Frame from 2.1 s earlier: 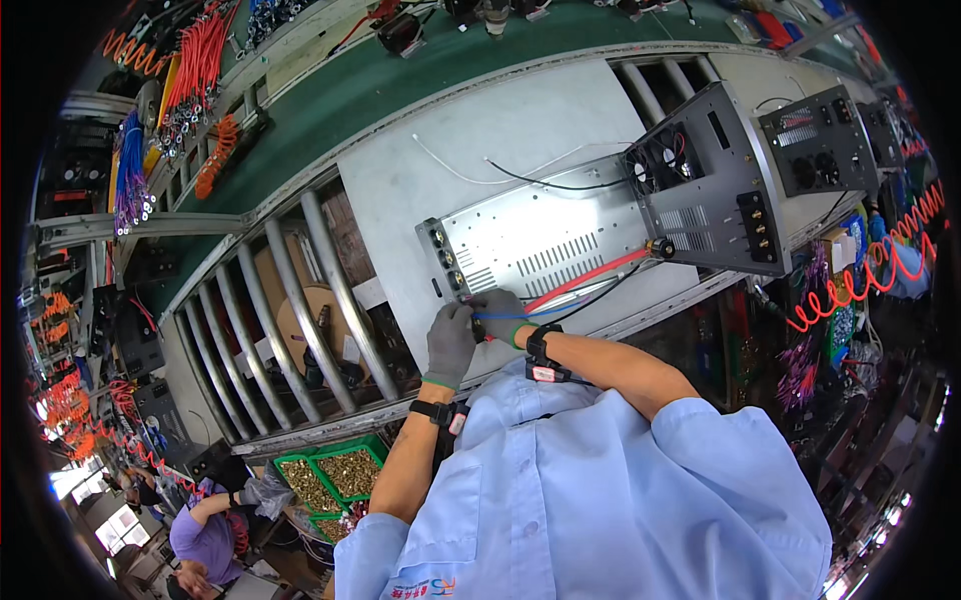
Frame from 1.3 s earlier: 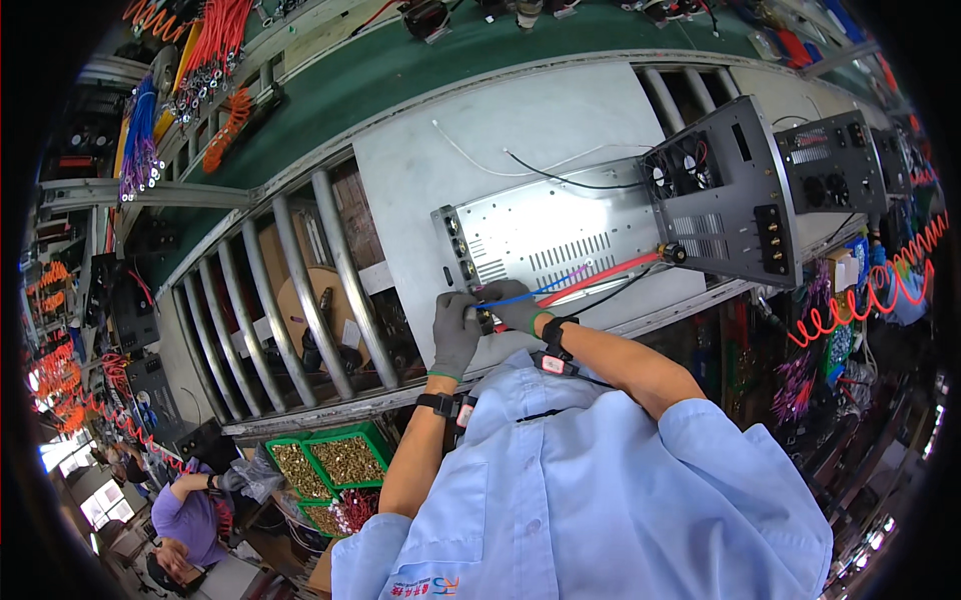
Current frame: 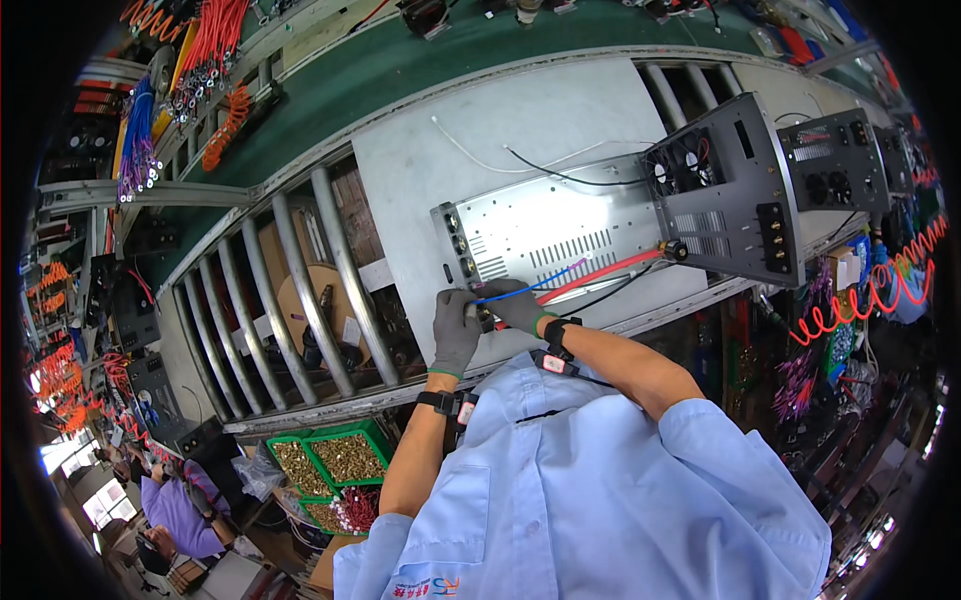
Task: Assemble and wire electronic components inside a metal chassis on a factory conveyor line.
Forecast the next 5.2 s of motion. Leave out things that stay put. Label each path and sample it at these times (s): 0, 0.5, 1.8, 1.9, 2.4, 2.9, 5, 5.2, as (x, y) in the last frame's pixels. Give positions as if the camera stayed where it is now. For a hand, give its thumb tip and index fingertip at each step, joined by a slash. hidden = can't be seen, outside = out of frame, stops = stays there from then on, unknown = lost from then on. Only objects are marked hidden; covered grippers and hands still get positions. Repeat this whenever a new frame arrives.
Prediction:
blue wire with purple terminal: (533, 286) (533, 288) (535, 289) (536, 292) (540, 303) (535, 299) (402, 330) (407, 334)
small metal socket wrench: hidden hidden hidden hidden hidden hidden (368, 136) (497, 236)
right hand: (483, 301)/(478, 292) (483, 303)/(478, 294) (484, 302)/(483, 299) (488, 310)/(488, 306) (495, 317)/(486, 304) (486, 305)/(478, 297) (381, 126)/(382, 121) (498, 241)/(498, 237)

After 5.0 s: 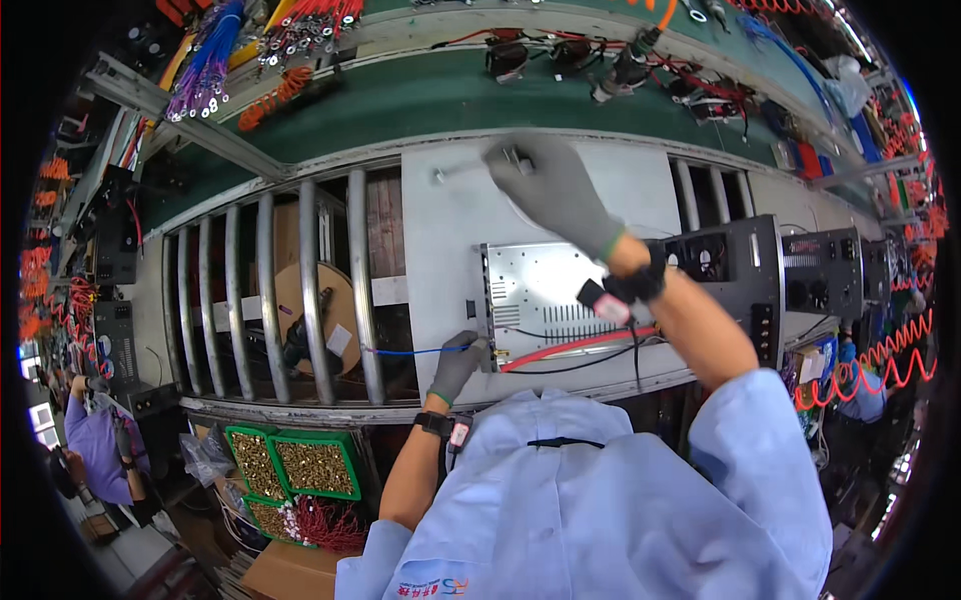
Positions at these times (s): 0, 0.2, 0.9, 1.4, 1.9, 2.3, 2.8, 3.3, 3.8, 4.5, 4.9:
blue wire with purple terminal: (408, 352) (413, 358) (415, 339) (414, 340) (420, 334) stops
small metal socket wrench: (475, 165) (541, 290) (507, 352) (501, 363) (505, 317) (510, 337) (503, 362) (504, 365) (503, 318) (501, 352) (503, 341)
right hand: (491, 162)/(490, 156) (543, 295)/(540, 291) (514, 361)/(511, 350) (508, 380)/(507, 368) (505, 304)/(507, 315) (507, 335)/(512, 332) (506, 376)/(505, 363) (509, 387)/(504, 375) (503, 304)/(503, 313) (503, 360)/(499, 347) (504, 340)/(502, 334)

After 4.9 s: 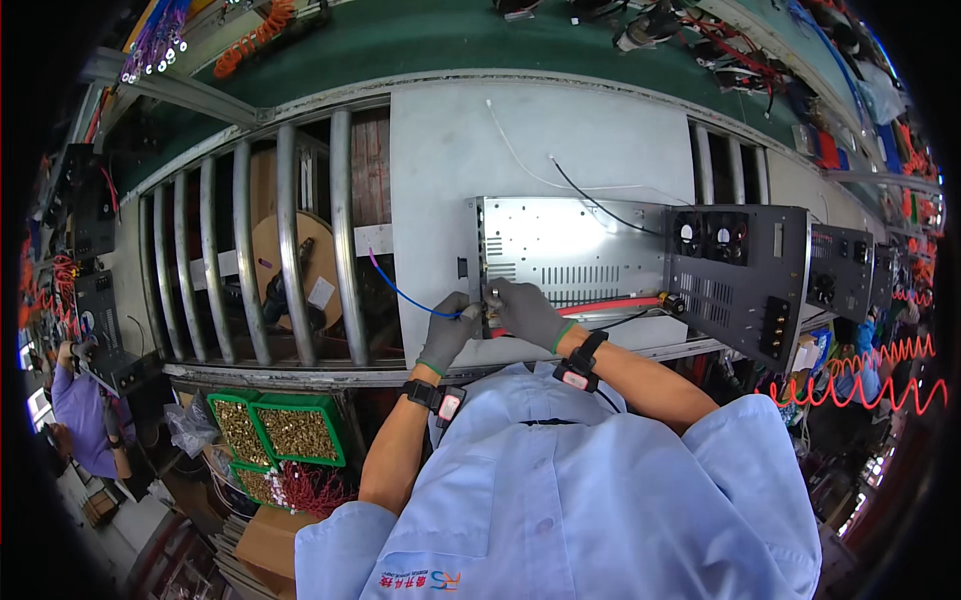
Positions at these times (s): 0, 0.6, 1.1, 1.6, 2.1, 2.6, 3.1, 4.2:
blue wire with purple terminal: (404, 295) (402, 295) (400, 285) (406, 299) (410, 306) (417, 287) (423, 285) (553, 299)
small metal socket wrench: (493, 301) (496, 280) (490, 321) (493, 325) (495, 322) (498, 184) hidden hidden
left hand: (476, 307)/(477, 308) (474, 309)/(471, 313) (475, 301)/(473, 303) (476, 307)/(475, 309) (479, 313)/(475, 313) (479, 306)/(476, 307) (483, 309)/(480, 311) (491, 309)/(498, 290)
right hand: (494, 300)/(492, 294) (496, 274)/(499, 277) (493, 330)/(488, 314) (497, 333)/(489, 317) (498, 326)/(493, 313) (502, 208)/(497, 185) outside (660, 343)/(676, 336)

